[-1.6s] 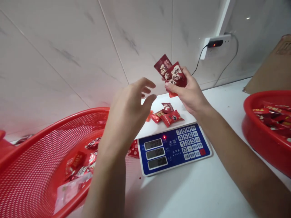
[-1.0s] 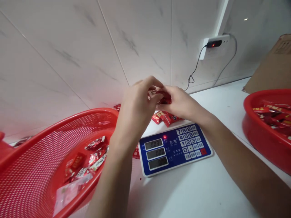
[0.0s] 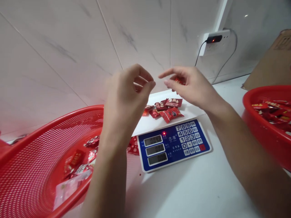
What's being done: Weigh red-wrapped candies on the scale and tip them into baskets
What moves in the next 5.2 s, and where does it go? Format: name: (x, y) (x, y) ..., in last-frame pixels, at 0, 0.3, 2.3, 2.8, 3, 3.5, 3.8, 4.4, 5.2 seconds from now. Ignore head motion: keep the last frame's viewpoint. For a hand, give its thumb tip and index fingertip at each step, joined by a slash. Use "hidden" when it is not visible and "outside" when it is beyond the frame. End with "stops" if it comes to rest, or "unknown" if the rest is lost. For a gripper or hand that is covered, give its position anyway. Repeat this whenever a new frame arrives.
handful of red-wrapped candies: hidden hidden hidden (181, 90) (192, 85) (183, 91) (191, 83) (200, 76) (193, 82)
long dark red candy: hidden hidden hidden (156, 87) (152, 92) hidden hidden hidden hidden
left hand: (154, 83)/(156, 84) (170, 81)/(166, 80) (174, 87)/(168, 88) (152, 92)/(153, 88) (147, 95)/(148, 92) (189, 95)/(184, 87) (167, 93)/(170, 85) (156, 85)/(153, 72) (166, 77)/(167, 82)
right hand: (164, 82)/(158, 78) (172, 74)/(159, 54) unknown

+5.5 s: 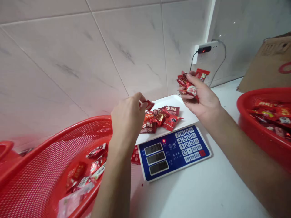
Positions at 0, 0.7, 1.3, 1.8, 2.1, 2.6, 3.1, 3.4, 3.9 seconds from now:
handful of red-wrapped candies: (191, 84) (173, 99) (175, 99) (173, 98) (174, 97) (180, 93) stops
dark red candy packet: hidden hidden hidden hidden hidden (154, 101) (154, 89) (154, 90) (152, 98)
left hand: (146, 104)/(146, 106) (160, 99)/(152, 94) (148, 98)/(146, 95) (154, 92)/(158, 89) (164, 94)/(163, 86) (149, 104)/(153, 96) (151, 95)/(155, 86) (151, 95)/(156, 86) (150, 102)/(154, 92)
right hand: (183, 72)/(189, 74) (160, 86)/(162, 85) (166, 89)/(168, 88) (159, 89)/(161, 88) (160, 87)/(160, 86) (171, 87)/(168, 84) (168, 82)/(167, 78) (167, 82)/(166, 78) (168, 83)/(166, 81)

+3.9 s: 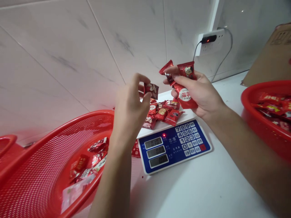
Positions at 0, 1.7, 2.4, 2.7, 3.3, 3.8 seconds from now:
pile of red-wrapped candies: (162, 113) (160, 112) (157, 112) (156, 108) (156, 109) (152, 103)
left hand: (150, 95)/(153, 85) (146, 135)/(157, 96) (153, 124)/(155, 109) (155, 116)/(155, 105) (163, 120)/(163, 100) (164, 113)/(156, 95)
right hand: (169, 74)/(167, 72) (176, 124)/(170, 97) (160, 124)/(155, 107) (153, 120)/(152, 102) (144, 92)/(144, 97) (140, 86)/(152, 81)

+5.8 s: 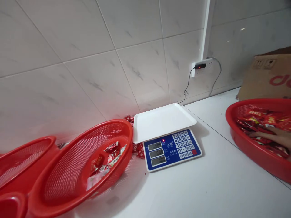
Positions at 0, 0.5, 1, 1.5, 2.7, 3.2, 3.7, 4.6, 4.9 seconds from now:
bunch of red-wrapped candies: hidden (289, 119) (166, 111) (161, 117) (159, 121) stops

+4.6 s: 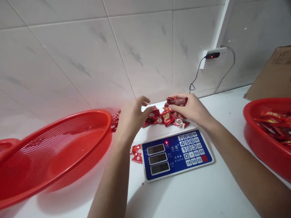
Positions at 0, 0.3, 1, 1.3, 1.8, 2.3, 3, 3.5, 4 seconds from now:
small handful of red-wrapped candies: (177, 102) (175, 101) (184, 94) (176, 101) (182, 93) (173, 98) hidden hidden hidden
left hand: (155, 109)/(153, 106) (165, 106)/(165, 105) (157, 106)/(155, 103) (163, 101)/(162, 102) (150, 104)/(150, 106) (163, 97)/(163, 98) (153, 107)/(154, 111) (160, 89)/(153, 92) (158, 112)/(152, 104)
right hand: (167, 107)/(166, 102) (163, 109)/(158, 97) (168, 100)/(167, 92) (162, 108)/(156, 97) (171, 90)/(169, 96) (170, 87)/(155, 100) (175, 84)/(176, 77) unknown

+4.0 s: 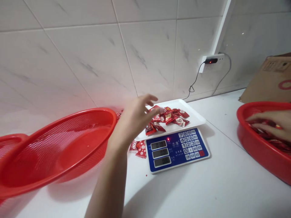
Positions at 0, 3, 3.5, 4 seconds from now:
red and white candy packet: hidden (181, 122) (162, 111) hidden
left hand: (163, 110)/(157, 102) (144, 135)/(147, 126) (155, 116)/(160, 113) unknown

